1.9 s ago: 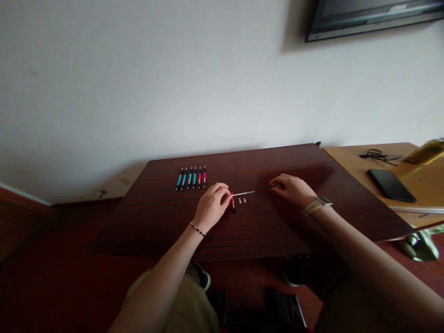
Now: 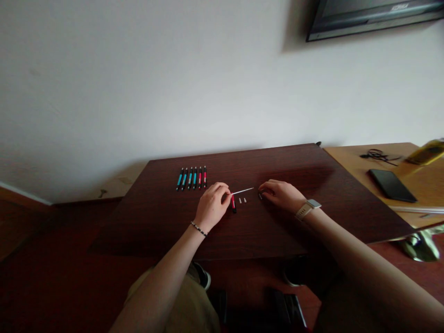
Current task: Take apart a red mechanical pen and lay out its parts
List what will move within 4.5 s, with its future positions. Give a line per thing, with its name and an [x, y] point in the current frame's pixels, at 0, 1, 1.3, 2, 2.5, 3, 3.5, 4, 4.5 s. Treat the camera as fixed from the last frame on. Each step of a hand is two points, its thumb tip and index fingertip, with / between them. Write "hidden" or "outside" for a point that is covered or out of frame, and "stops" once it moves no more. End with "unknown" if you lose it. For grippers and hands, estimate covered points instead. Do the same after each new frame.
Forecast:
thin white ink refill: [241, 191] [239, 187] [240, 189] [253, 198] stops
black pen grip section: hidden hidden [280, 185] [280, 185] [280, 185] [279, 185] [278, 185] [251, 194] [246, 194]
left hand: [229, 195]/[230, 197] [228, 192]/[228, 194] [233, 194]/[233, 195] [254, 214]/[252, 212] [256, 214]/[259, 214] [254, 215]/[259, 215] [246, 207]/[249, 209] [244, 201]/[246, 197] [241, 198]/[243, 198]
right hand: [264, 192]/[260, 191] [259, 193]/[259, 192] [255, 198]/[245, 183] [257, 195]/[247, 193] [254, 197]/[245, 195] [262, 191]/[251, 188] [281, 186]/[276, 185] [257, 196]/[252, 195] [253, 196]/[250, 193]

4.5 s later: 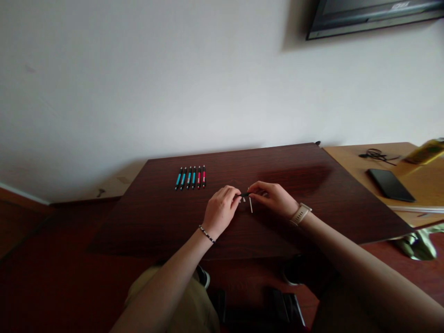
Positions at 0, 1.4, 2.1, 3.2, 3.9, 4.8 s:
left hand: [239, 198]/[240, 198] [237, 194]/[236, 197] [237, 193]/[237, 201] [237, 193]/[237, 195] [236, 191]/[233, 203] [230, 189]/[230, 199]
right hand: [251, 196]/[248, 193] [251, 192]/[251, 192] [251, 191]/[251, 191] [251, 192]/[251, 191] [250, 193]/[250, 192] [256, 189]/[256, 188]

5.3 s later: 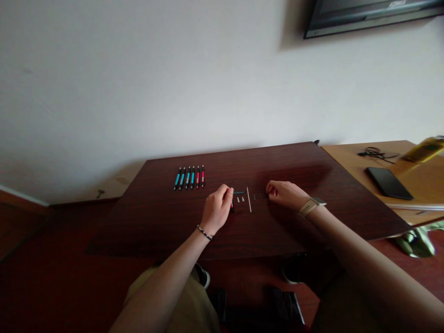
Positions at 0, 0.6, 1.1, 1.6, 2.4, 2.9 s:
black pen grip section: [238, 192] [239, 191] [244, 193] hidden hidden [247, 198]
left hand: [232, 190]/[230, 201] [234, 190]/[232, 199] [240, 194]/[239, 201] [246, 199]/[246, 203] [238, 195]/[240, 197] [237, 195]/[239, 198]
right hand: [273, 195]/[269, 194] [260, 191]/[256, 186] [252, 198]/[244, 189] [249, 200]/[244, 197] [241, 218]/[241, 203] [248, 207]/[245, 193]

